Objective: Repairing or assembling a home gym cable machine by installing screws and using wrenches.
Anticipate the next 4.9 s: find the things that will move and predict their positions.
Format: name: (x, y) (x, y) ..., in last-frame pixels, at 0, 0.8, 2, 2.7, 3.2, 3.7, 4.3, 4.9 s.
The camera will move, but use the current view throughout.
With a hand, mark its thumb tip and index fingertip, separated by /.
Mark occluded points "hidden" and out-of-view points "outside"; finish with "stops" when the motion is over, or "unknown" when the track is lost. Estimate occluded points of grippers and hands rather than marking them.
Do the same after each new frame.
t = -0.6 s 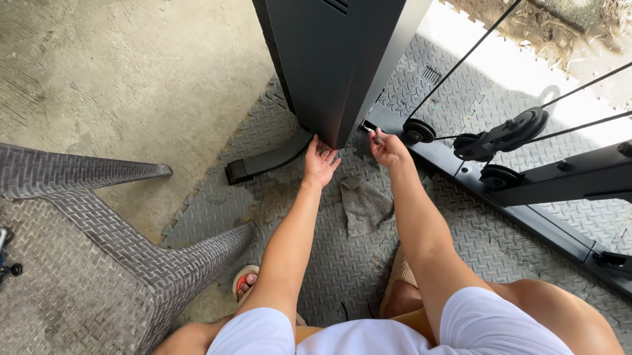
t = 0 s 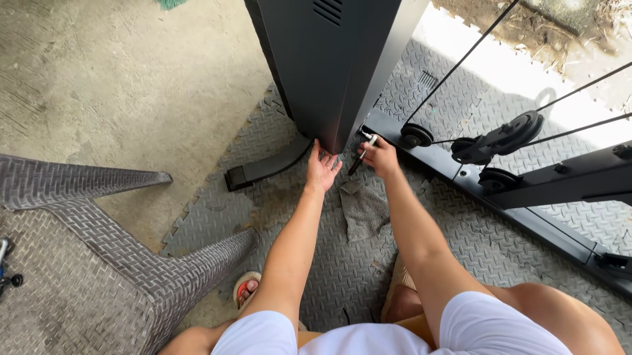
ratchet wrench with black handle: (362, 155) (369, 151) (373, 143) (363, 153) stops
right hand: (366, 143)/(365, 140) (374, 137)/(370, 137) (375, 132)/(369, 136) (367, 138)/(367, 131) stops

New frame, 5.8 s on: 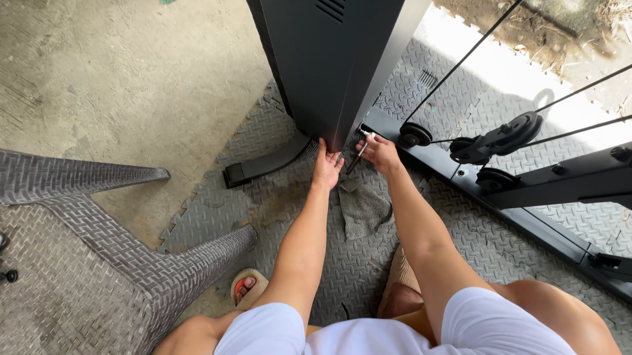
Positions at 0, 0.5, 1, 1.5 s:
left hand: (319, 139)/(334, 140) (318, 140)/(333, 139) (318, 138)/(333, 137) (356, 160)/(358, 177)

